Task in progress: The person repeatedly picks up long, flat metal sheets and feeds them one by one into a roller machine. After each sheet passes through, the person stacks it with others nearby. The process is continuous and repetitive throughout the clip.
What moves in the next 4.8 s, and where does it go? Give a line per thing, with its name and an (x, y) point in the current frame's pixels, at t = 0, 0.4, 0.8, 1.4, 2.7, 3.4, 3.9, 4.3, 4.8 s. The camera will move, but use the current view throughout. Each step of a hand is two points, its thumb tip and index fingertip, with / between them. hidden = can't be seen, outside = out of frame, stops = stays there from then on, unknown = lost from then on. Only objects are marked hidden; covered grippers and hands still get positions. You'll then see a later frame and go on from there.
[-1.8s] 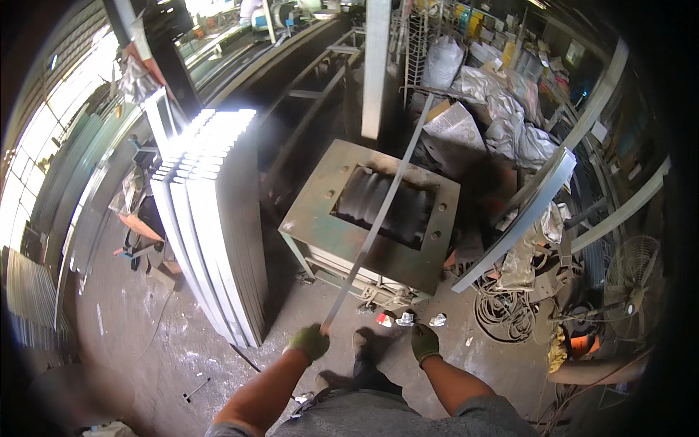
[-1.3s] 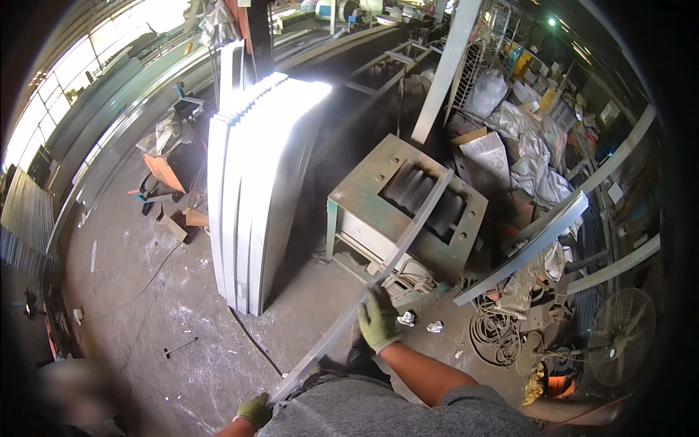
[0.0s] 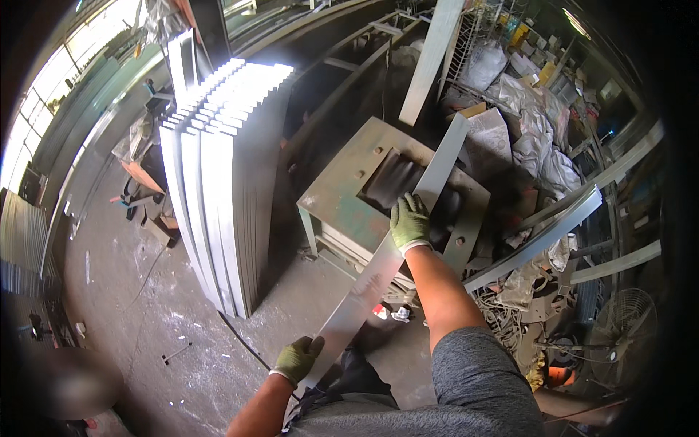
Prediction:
long flat silver metal bar: (389, 253) (364, 289) (347, 316) (328, 339) (433, 167) (431, 181) (416, 212) (407, 215) (417, 195)
left hand: (321, 340)/(314, 347) (287, 371)/(288, 375) (268, 390)/(270, 397) (237, 423)/(237, 429) (397, 237)/(377, 242) (408, 240)/(386, 246) (372, 297)/(354, 299) (355, 309)/(336, 309) (370, 286)/(347, 292)
right hand: (394, 207)/(400, 198) (366, 253)/(371, 242) (342, 289)/(346, 278) (290, 364)/(295, 348) (410, 229)/(414, 219) (417, 198)/(422, 190) (390, 244)/(397, 228) (374, 256)/(382, 241) (388, 233)/(394, 220)

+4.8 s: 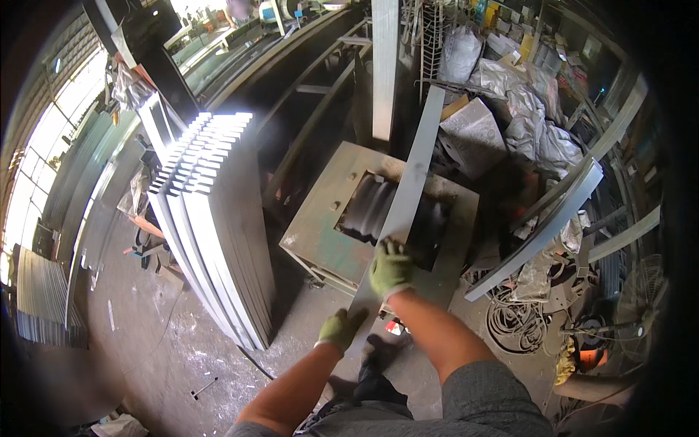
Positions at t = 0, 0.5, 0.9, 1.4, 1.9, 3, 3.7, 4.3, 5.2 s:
long flat silver metal bar: (400, 213) (386, 244) (377, 282) (351, 331) (317, 374) (442, 259) (322, 366) (360, 305) (373, 288)
left hand: (365, 312)/(346, 318) (333, 370)/(317, 375) (331, 387)/(317, 388) (304, 422)/(294, 421) outside (261, 387)/(250, 372) (231, 414)/(197, 384) (294, 412)/(290, 405) (315, 395)/(310, 386)
right hand: (376, 257)/(381, 243) (367, 252)/(369, 241) (362, 276)/(362, 269) (330, 338)/(331, 331) (311, 372)/(313, 358) (373, 328)/(379, 313) (332, 364)/(324, 357) (358, 320)/(348, 316) (377, 290)/(369, 284)

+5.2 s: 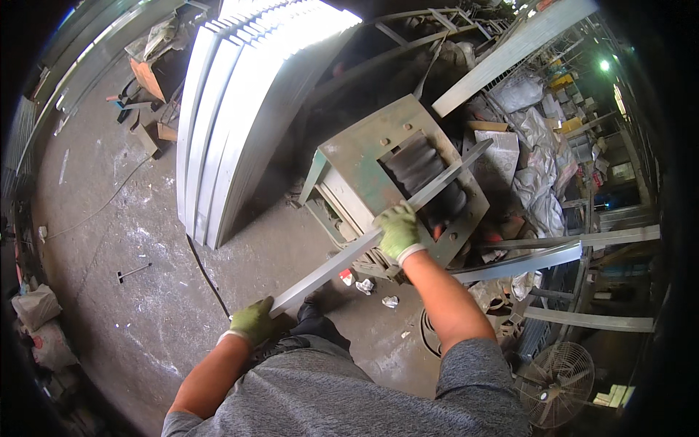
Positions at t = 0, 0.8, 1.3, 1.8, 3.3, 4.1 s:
long flat silver metal bar: (379, 232) (314, 289) (359, 244) (383, 234) (319, 284) (311, 286)
left hand: (275, 317)/(271, 306) (215, 366)/(212, 352) (265, 317)/(261, 306) (311, 291)/(294, 296) (204, 347)/(205, 356) (200, 359)/(201, 361)
right hand: (379, 235)/(374, 226) (295, 305)/(294, 300) (367, 240)/(361, 228) (381, 201)/(385, 203) (268, 295)/(278, 296) (258, 309)/(263, 303)

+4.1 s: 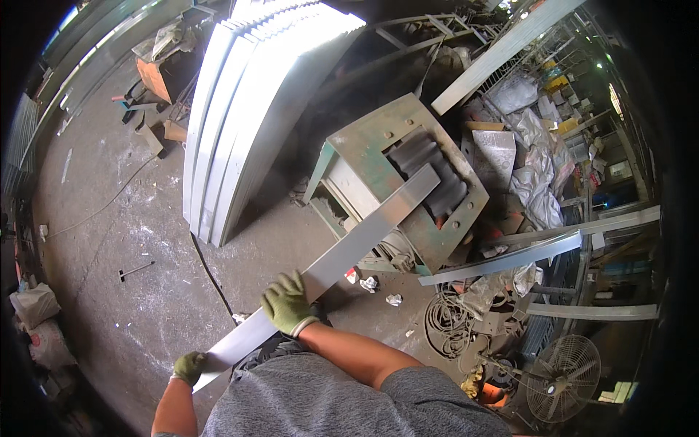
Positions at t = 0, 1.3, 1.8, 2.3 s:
long flat silver metal bar: (318, 277) (345, 260) (325, 277) (362, 236)
left hand: (203, 354)/(204, 357) (237, 354)/(242, 336) (224, 365)/(225, 349) (265, 323)/(259, 305)
right hand: (265, 298)/(270, 293) (285, 273)/(300, 282) (266, 300)/(279, 303) (320, 245)/(330, 251)

